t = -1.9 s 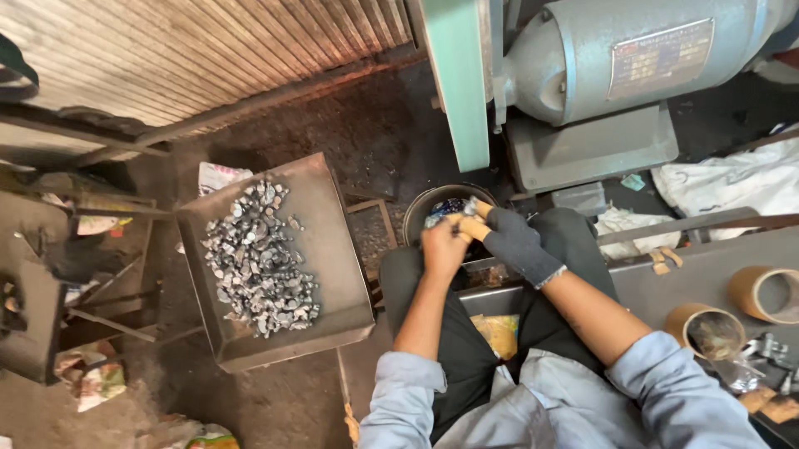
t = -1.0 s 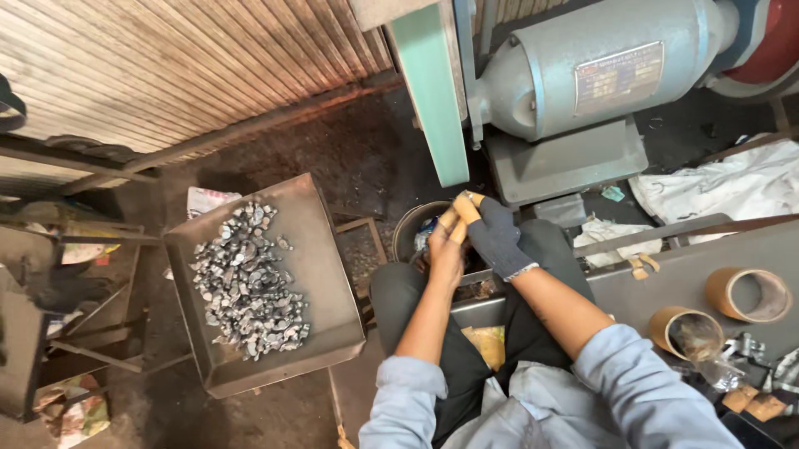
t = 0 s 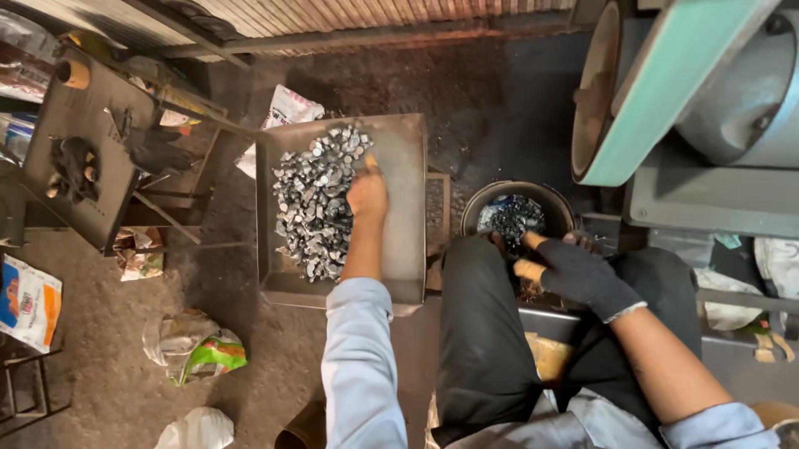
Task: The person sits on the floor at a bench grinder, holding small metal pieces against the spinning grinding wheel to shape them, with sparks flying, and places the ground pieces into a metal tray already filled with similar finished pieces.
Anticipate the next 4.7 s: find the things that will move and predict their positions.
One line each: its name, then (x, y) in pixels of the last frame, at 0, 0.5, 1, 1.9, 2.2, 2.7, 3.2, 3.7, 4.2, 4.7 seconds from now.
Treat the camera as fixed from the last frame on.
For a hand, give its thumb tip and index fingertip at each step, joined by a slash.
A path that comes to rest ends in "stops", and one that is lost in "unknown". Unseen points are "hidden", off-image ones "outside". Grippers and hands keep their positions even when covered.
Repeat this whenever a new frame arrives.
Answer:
small shiny metal piece: hidden (559, 238) (578, 189) (567, 196) (535, 186) (576, 186) (580, 197) (554, 180) hidden hidden
left hand: (395, 174)/(385, 164) (553, 245)/(544, 218) (564, 214)/(576, 216) (553, 210)/(549, 187) (542, 203)/(541, 195) (576, 217)/(579, 215) (578, 207)/(582, 191) (529, 176)/(531, 162) (386, 145)/(383, 136) (566, 260)/(573, 261)
right hand: (518, 270)/(528, 233) (586, 241)/(572, 234) (556, 199)/(555, 199) (580, 203)/(557, 195) (541, 223)/(539, 188) (580, 196)/(572, 200) (585, 203)/(571, 208) (555, 208)/(546, 187) (525, 276)/(524, 242) (577, 256)/(560, 250)

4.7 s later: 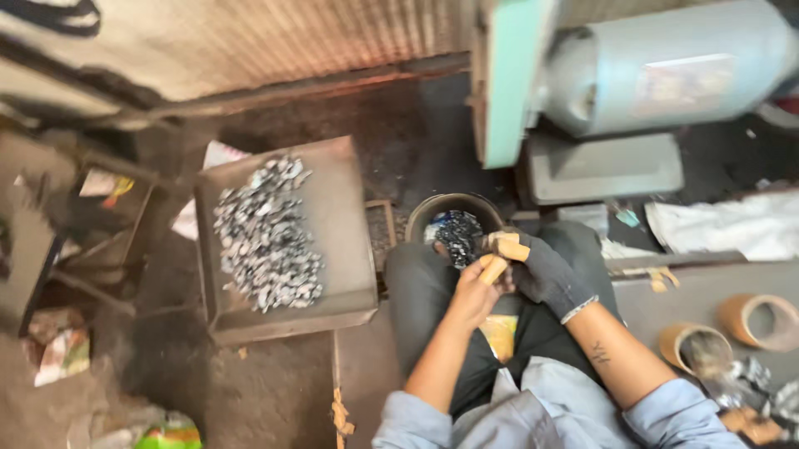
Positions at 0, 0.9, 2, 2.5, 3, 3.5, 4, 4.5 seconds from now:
small shiny metal piece: (494, 246) (490, 235) (493, 186) (493, 188) (477, 181) hidden hidden hidden
left hand: (492, 248)/(499, 248) (498, 246)/(490, 246) (497, 216)/(500, 205) (494, 209)/(493, 200) (466, 186)/(465, 179) (376, 168)/(364, 154) (329, 186)/(326, 179) (481, 247)/(490, 242)
right hand: (497, 238)/(484, 237) (499, 242)/(505, 206) (495, 199)/(490, 204) (483, 194)/(486, 196) (478, 188)/(468, 185) (467, 245)/(474, 220) (466, 275)/(468, 254) (479, 244)/(479, 252)

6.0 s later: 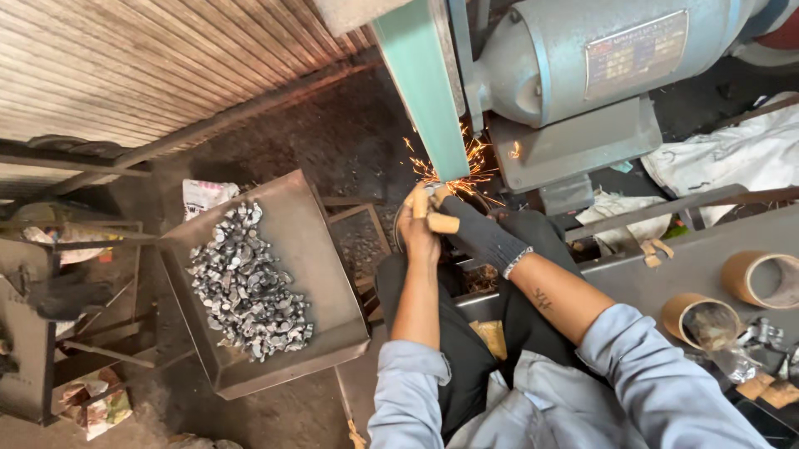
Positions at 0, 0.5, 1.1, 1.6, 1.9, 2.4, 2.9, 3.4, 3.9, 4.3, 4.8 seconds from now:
small shiny metal piece: (432, 190) (455, 182) (460, 189) (432, 187) hidden hidden hidden hidden hidden hidden hidden
small shiny metal piece: hidden hidden hidden hidden hidden (343, 210) (474, 222) (455, 209) (472, 227) (418, 192) (453, 186)
left hand: (423, 205)/(425, 192) (471, 209)/(471, 204) (464, 197)/(461, 181) (414, 186)/(413, 174) (315, 200)/(293, 196) (334, 214)/(323, 204) (484, 235)/(485, 245) (460, 216)/(466, 216) (466, 226)/(451, 208) (420, 214)/(420, 194) (474, 205)/(472, 203)
right hand: (434, 184)/(418, 192) (459, 191)/(458, 197) (462, 195)/(454, 188) (429, 225)/(416, 198) (449, 250)/(456, 225) (435, 271)/(429, 242) (477, 228)/(460, 220) (440, 223)/(434, 210) (474, 202)/(460, 212) (426, 233)/(422, 203) (461, 193)/(461, 196)

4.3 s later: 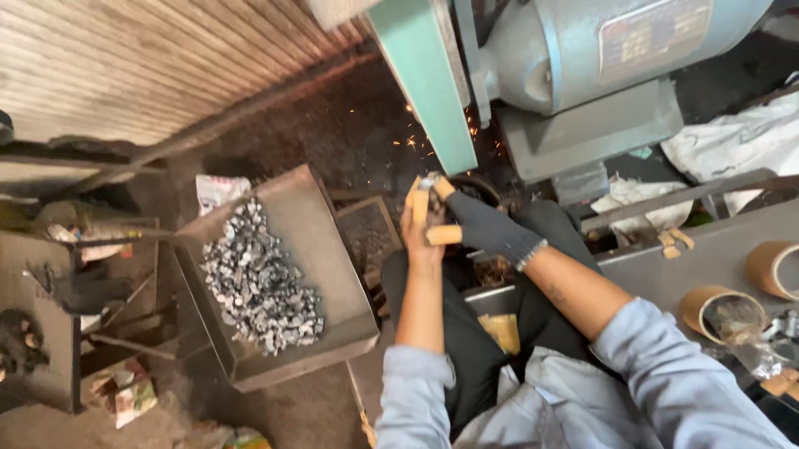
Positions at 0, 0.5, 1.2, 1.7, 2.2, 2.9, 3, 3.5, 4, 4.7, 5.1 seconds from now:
small shiny metal piece: (427, 183) (463, 176) (470, 190) (434, 180) hidden hidden hidden hidden hidden hidden hidden
small shiny metal piece: hidden hidden hidden hidden hidden (496, 255) (496, 243) (465, 182) (480, 208) (481, 183) (470, 182)
left hand: (430, 206)/(429, 186) (485, 196)/(483, 193) (471, 187)/(477, 176) (409, 182)/(413, 174) (305, 229)/(303, 223) (507, 257)/(520, 255) (511, 252)/(522, 255) (462, 198)/(474, 201) (476, 214)/(458, 193) (494, 206)/(493, 201) (489, 197)/(484, 187)
right hand: (436, 226)/(431, 195) (471, 184)/(471, 187) (476, 191)/(466, 185) (442, 198)/(426, 186) (459, 263)/(458, 233) (505, 253)/(498, 255) (505, 240)/(490, 240) (455, 218)/(454, 211) (476, 222)/(469, 205) (479, 202)/(476, 203) (467, 186)/(469, 193)

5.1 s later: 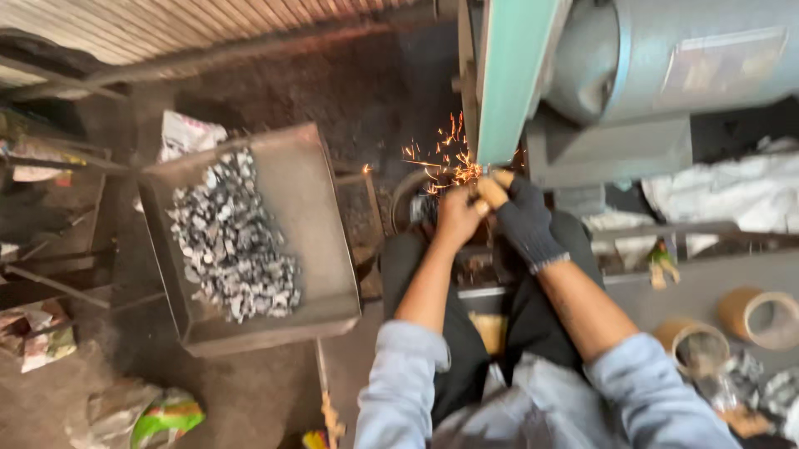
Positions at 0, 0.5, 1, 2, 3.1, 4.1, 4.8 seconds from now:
small shiny metal piece: (481, 178) (472, 182) (448, 185) hidden hidden hidden hidden
small shiny metal piece: hidden hidden hidden (497, 219) (474, 173) (482, 172) (466, 168)
left hand: (493, 198)/(491, 187) (474, 178)/(473, 166) (408, 202)/(393, 186) (509, 228)/(509, 236) (462, 187)/(458, 171) (497, 192)/(493, 187) (444, 161)/(443, 151)
right hand: (481, 183)/(479, 189) (480, 186)/(467, 178) (462, 213)/(448, 201) (507, 228)/(488, 218) (481, 189)/(465, 178) (480, 177)/(480, 177) (468, 166)/(454, 161)

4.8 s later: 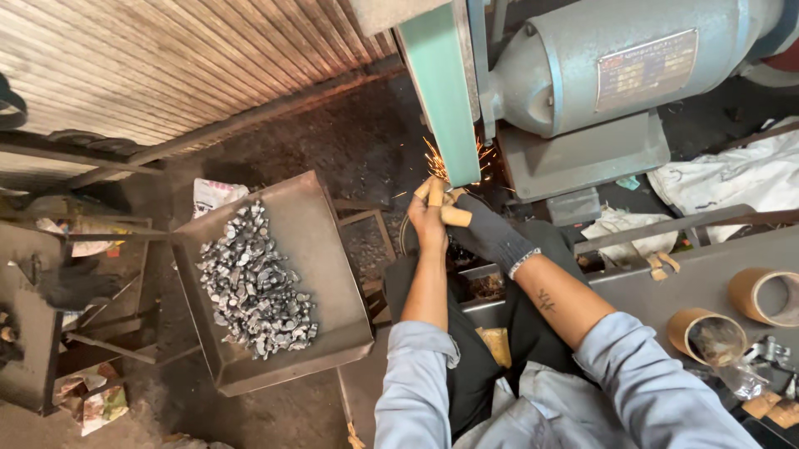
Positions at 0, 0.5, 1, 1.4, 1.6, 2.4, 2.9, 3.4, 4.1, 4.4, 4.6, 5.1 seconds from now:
small shiny metal piece: hidden hidden hidden hidden (307, 267) (484, 227) (473, 210) (471, 219) (469, 196) (464, 194) (470, 195) (452, 191)
left hand: (429, 191)/(429, 182) (333, 293)/(328, 273) (309, 276)/(305, 265) (309, 267)/(302, 252) (335, 266)/(332, 253) (488, 237)/(492, 246) (480, 225)/(485, 226) (465, 221)/(452, 201) (480, 219)/(483, 214) (484, 216)/(483, 214) (479, 208)/(477, 196) (440, 190)/(440, 182)
right hand: (445, 192)/(435, 190) (442, 275)/(443, 239) (454, 293)/(452, 260) (455, 298)/(454, 269) (449, 303)/(449, 278) (483, 246)/(468, 235) (459, 223)/(453, 202) (476, 206)/(463, 204) (470, 212)/(467, 212) (465, 198)/(466, 201) (461, 207)/(470, 200) (460, 197)/(445, 191)

